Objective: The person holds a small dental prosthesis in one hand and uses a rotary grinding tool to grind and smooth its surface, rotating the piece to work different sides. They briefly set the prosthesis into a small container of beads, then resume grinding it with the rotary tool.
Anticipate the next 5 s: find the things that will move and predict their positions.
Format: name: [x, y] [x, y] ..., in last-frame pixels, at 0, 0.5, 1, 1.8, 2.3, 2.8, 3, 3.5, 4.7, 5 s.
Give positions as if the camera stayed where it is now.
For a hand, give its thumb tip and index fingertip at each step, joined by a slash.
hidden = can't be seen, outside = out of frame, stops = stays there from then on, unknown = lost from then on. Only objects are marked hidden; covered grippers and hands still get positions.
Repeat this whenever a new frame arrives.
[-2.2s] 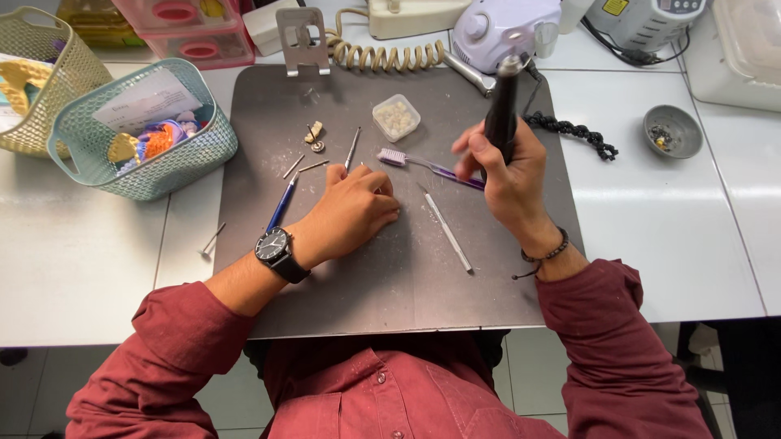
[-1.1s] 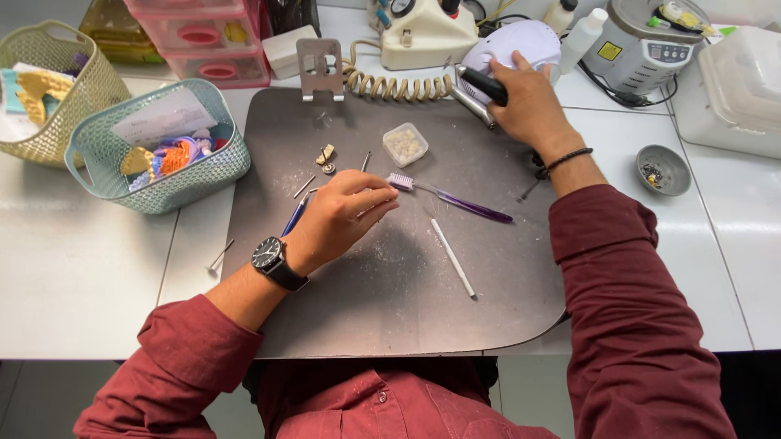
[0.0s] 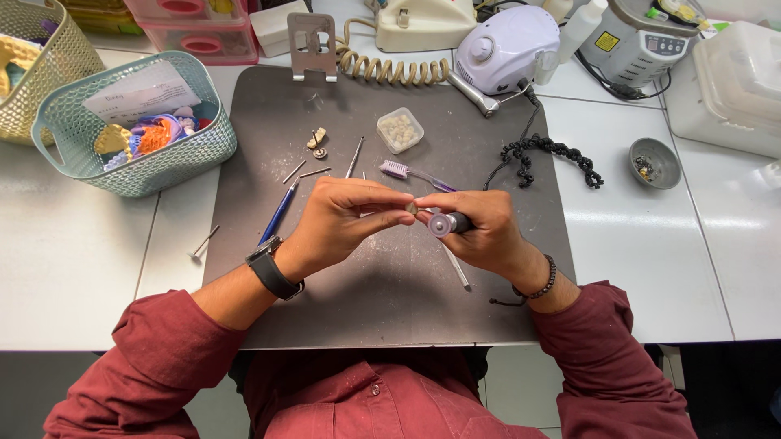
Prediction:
black rotary grinding handpiece: [461, 221] [465, 214] [473, 199] [491, 214] stops
right hand: [421, 219]/[421, 201] [427, 219]/[436, 193] [451, 200]/[455, 191] [402, 243]/[469, 230] stops

